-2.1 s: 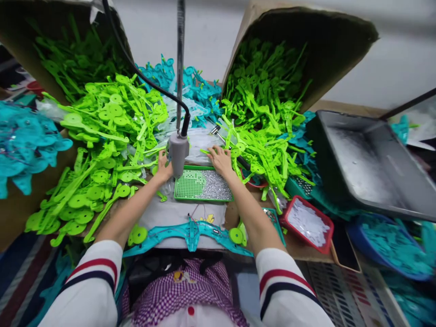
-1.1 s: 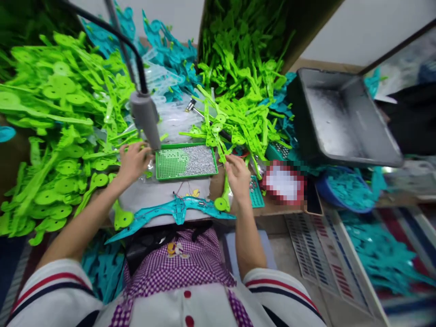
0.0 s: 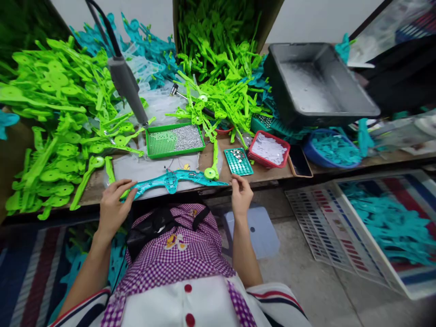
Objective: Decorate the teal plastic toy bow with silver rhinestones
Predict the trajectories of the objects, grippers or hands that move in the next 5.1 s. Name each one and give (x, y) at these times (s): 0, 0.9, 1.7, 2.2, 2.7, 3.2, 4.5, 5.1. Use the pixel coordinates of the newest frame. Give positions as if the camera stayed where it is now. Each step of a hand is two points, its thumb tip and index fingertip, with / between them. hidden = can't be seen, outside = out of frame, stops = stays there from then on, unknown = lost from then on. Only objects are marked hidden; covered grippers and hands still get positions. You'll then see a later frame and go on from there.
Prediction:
grey electric screwdriver: (127, 89) (127, 89) (127, 89) (127, 89) (127, 89) (127, 89) (127, 89) (143, 98)
left hand: (136, 189)/(137, 183) (155, 175)/(158, 171) (128, 207)/(128, 199) (135, 205)/(136, 199) (164, 169)/(171, 162) (167, 176)/(168, 172) (170, 173)/(174, 169) (161, 182)/(165, 174)
right hand: (234, 180)/(231, 176) (213, 183)/(208, 179) (223, 194)/(223, 187) (222, 196)/(217, 189) (225, 195)/(223, 188) (187, 152)/(180, 145) (199, 164)/(197, 161) (134, 109)/(138, 107)

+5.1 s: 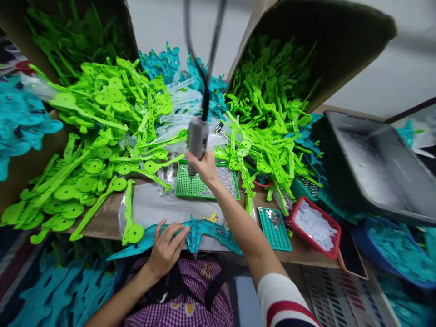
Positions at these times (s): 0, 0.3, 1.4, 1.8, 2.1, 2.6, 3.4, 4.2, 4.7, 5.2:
grey electric screwdriver: (197, 144) (216, 148) (289, 159) (305, 180) (300, 175) (289, 173) (228, 149) (237, 150) (332, 210) (309, 211)
left hand: (181, 237)/(190, 229) (186, 242)/(196, 235) (199, 234)/(206, 226) (248, 232)/(249, 225) (244, 232)/(248, 226) (243, 232)/(248, 226) (240, 231)/(239, 227) (240, 231)/(239, 231) (242, 232)/(244, 228) (242, 232)/(243, 227)
right hand: (182, 152)/(184, 146) (208, 148)/(203, 151) (281, 166)/(254, 159) (297, 179)/(275, 177) (289, 174)/(272, 175) (279, 172)/(263, 180) (221, 151)/(209, 158) (233, 151)/(214, 152) (326, 223)/(281, 197) (300, 218)/(267, 200)

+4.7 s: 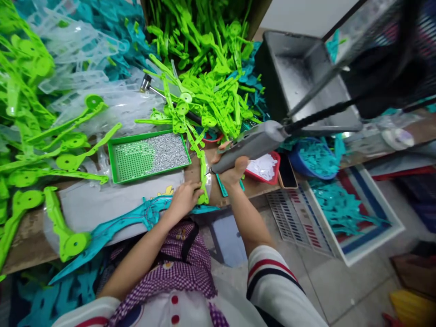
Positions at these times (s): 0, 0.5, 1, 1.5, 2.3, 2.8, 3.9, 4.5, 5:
grey electric screwdriver: (250, 146) (238, 151) (239, 149) (236, 147) (156, 111) (159, 113) (254, 179) (237, 183) (231, 159)
left hand: (200, 191)/(203, 186) (199, 191)/(201, 186) (199, 190)/(201, 189) (199, 190)/(202, 189) (196, 190)/(199, 187) (196, 190)/(199, 187) (199, 189)/(201, 189) (199, 190)/(200, 190) (181, 193)/(186, 187)
right hand: (247, 162)/(216, 147) (233, 163)/(210, 154) (239, 158)/(217, 156) (235, 161)/(214, 153) (136, 115)/(136, 129) (141, 117)/(139, 128) (249, 202)/(222, 181) (230, 203)/(212, 188) (217, 186)/(204, 176)

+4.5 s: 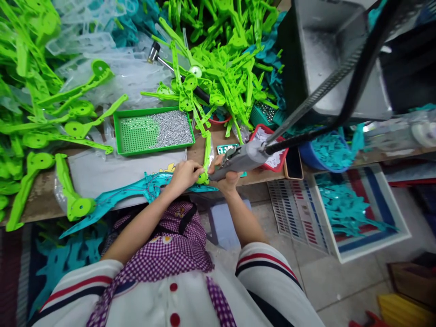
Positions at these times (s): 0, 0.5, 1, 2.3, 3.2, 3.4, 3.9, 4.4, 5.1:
grey electric screwdriver: (240, 160) (231, 134) (164, 91) outside stops
left hand: (201, 169)/(202, 170) (182, 167)/(188, 162) (156, 175)/(160, 168) (151, 177)/(150, 179) (149, 187)/(152, 188) (150, 190)/(153, 192) (151, 190)/(157, 190) (149, 172)/(145, 175) (152, 193)/(157, 192)
right hand: (230, 176)/(214, 165) (218, 155)/(206, 149) (161, 137)/(168, 115) (160, 178)/(154, 174) (149, 163)/(140, 168) (139, 171)/(131, 178) (130, 171)/(122, 175) (150, 192)/(148, 188) (146, 174)/(139, 173)

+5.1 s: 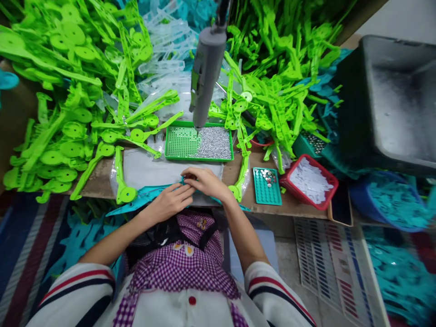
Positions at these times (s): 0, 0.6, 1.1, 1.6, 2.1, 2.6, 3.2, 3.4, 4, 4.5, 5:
left hand: (188, 200)/(190, 200) (195, 177)/(195, 180) (190, 177)/(189, 179) (191, 189)/(191, 187) (192, 188)/(194, 188) (192, 187)/(192, 190) (191, 188)/(192, 190) (191, 188)/(191, 190) (188, 194)/(192, 188) (194, 194)/(194, 196) (192, 184)/(191, 185)
right hand: (185, 180)/(179, 178) (202, 192)/(199, 186) (188, 191)/(185, 186) (195, 179)/(190, 176) (198, 184)/(195, 186) (194, 181)/(191, 183) (193, 183)/(193, 186) (193, 183)/(192, 186) (191, 185)/(192, 185) (192, 185)/(193, 186) (195, 186)/(190, 184)

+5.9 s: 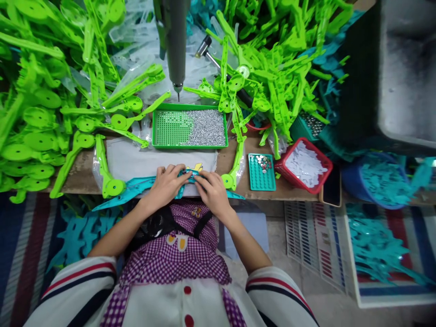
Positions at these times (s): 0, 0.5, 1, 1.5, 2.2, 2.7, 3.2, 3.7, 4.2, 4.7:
left hand: (186, 181)/(194, 174) (184, 190)/(191, 178) (186, 190)/(190, 177) (189, 184)/(190, 178) (190, 182)/(189, 178) (189, 182)/(189, 179) (189, 182)/(189, 178) (189, 182)/(189, 179) (186, 188)/(189, 176) (183, 187)/(187, 177)
right hand: (197, 183)/(191, 178) (197, 186)/(189, 179) (224, 145)/(216, 138) (203, 180)/(201, 180) (207, 196)/(202, 182) (209, 195)/(203, 181) (212, 195)/(205, 181) (211, 196)/(204, 182) (217, 143)/(215, 119) (182, 172)/(183, 173)

